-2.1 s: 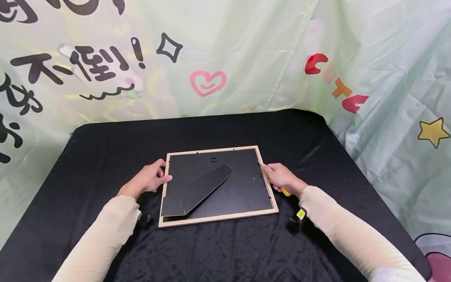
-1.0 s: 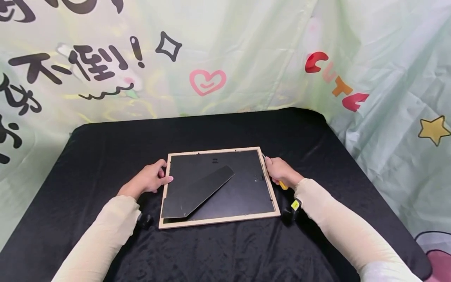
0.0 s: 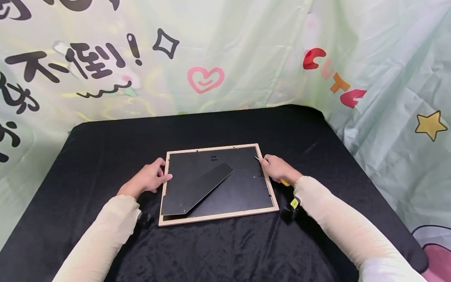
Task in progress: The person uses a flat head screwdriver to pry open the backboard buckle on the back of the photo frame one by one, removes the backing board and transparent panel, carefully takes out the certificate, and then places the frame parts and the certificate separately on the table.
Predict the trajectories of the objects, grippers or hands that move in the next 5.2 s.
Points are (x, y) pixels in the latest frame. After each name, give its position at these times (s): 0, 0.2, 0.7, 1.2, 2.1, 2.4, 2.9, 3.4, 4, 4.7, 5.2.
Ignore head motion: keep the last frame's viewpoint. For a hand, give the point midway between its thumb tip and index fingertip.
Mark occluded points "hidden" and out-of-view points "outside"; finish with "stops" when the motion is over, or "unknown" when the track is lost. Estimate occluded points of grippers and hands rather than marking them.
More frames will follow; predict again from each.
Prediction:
yellow-handled flat head screwdriver: (273, 172) (275, 171) (276, 171) (254, 176) (223, 205) (214, 189) (209, 165) (205, 172) (192, 186) stops
black backing board with stand: (216, 182) (216, 182) (216, 182) (216, 182) (215, 180) (215, 180) (216, 174) stops
wooden photo frame: (216, 183) (216, 183) (216, 183) (216, 182) (215, 182) (215, 181) (216, 175) stops
left hand: (171, 173) (171, 172) (169, 173) (168, 182) (165, 184) (166, 183) (169, 182) stops
right hand: (267, 165) (267, 164) (270, 168) (249, 178) (208, 200) (208, 185) (204, 149) (194, 167) (187, 193) (186, 195) (183, 196)

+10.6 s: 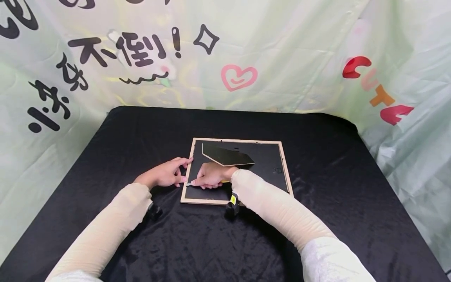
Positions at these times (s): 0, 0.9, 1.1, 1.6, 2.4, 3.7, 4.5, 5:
yellow-handled flat head screwdriver: (209, 183) (242, 185) (257, 183) (295, 179) (302, 180) (316, 203) (307, 217) (305, 219)
right hand: (202, 188) (231, 190) (247, 187) (283, 179) (301, 188) (305, 201) (299, 202) (299, 201)

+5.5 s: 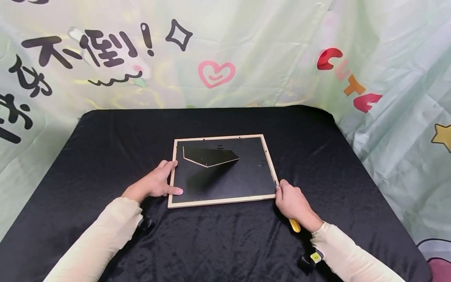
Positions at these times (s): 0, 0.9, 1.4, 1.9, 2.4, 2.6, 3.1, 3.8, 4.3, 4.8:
yellow-handled flat head screwdriver: (288, 210) (293, 212) (303, 194) (316, 187) (321, 190) (322, 191) stops
right hand: (284, 192) (284, 192) (293, 177) (308, 172) (312, 177) (312, 175) (295, 157) (242, 154) (221, 160) (224, 157)

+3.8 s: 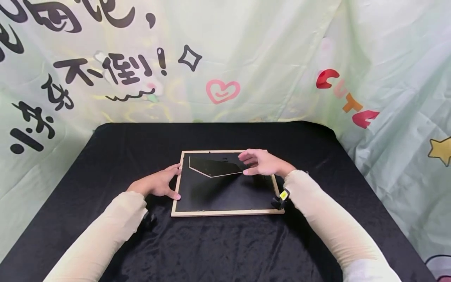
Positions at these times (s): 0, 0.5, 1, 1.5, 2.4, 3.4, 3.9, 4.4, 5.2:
black backing board with stand: (227, 181) (226, 181) (226, 180) (228, 176) (232, 174) (273, 142) (292, 140) (299, 141) (299, 143)
left hand: (184, 186) (185, 185) (184, 182) (185, 182) (185, 182) (185, 182) (181, 185) (177, 193) (174, 199)
right hand: (245, 165) (226, 170) (228, 167) (233, 161) (235, 149) (291, 123) (308, 123) (317, 125) (304, 133)

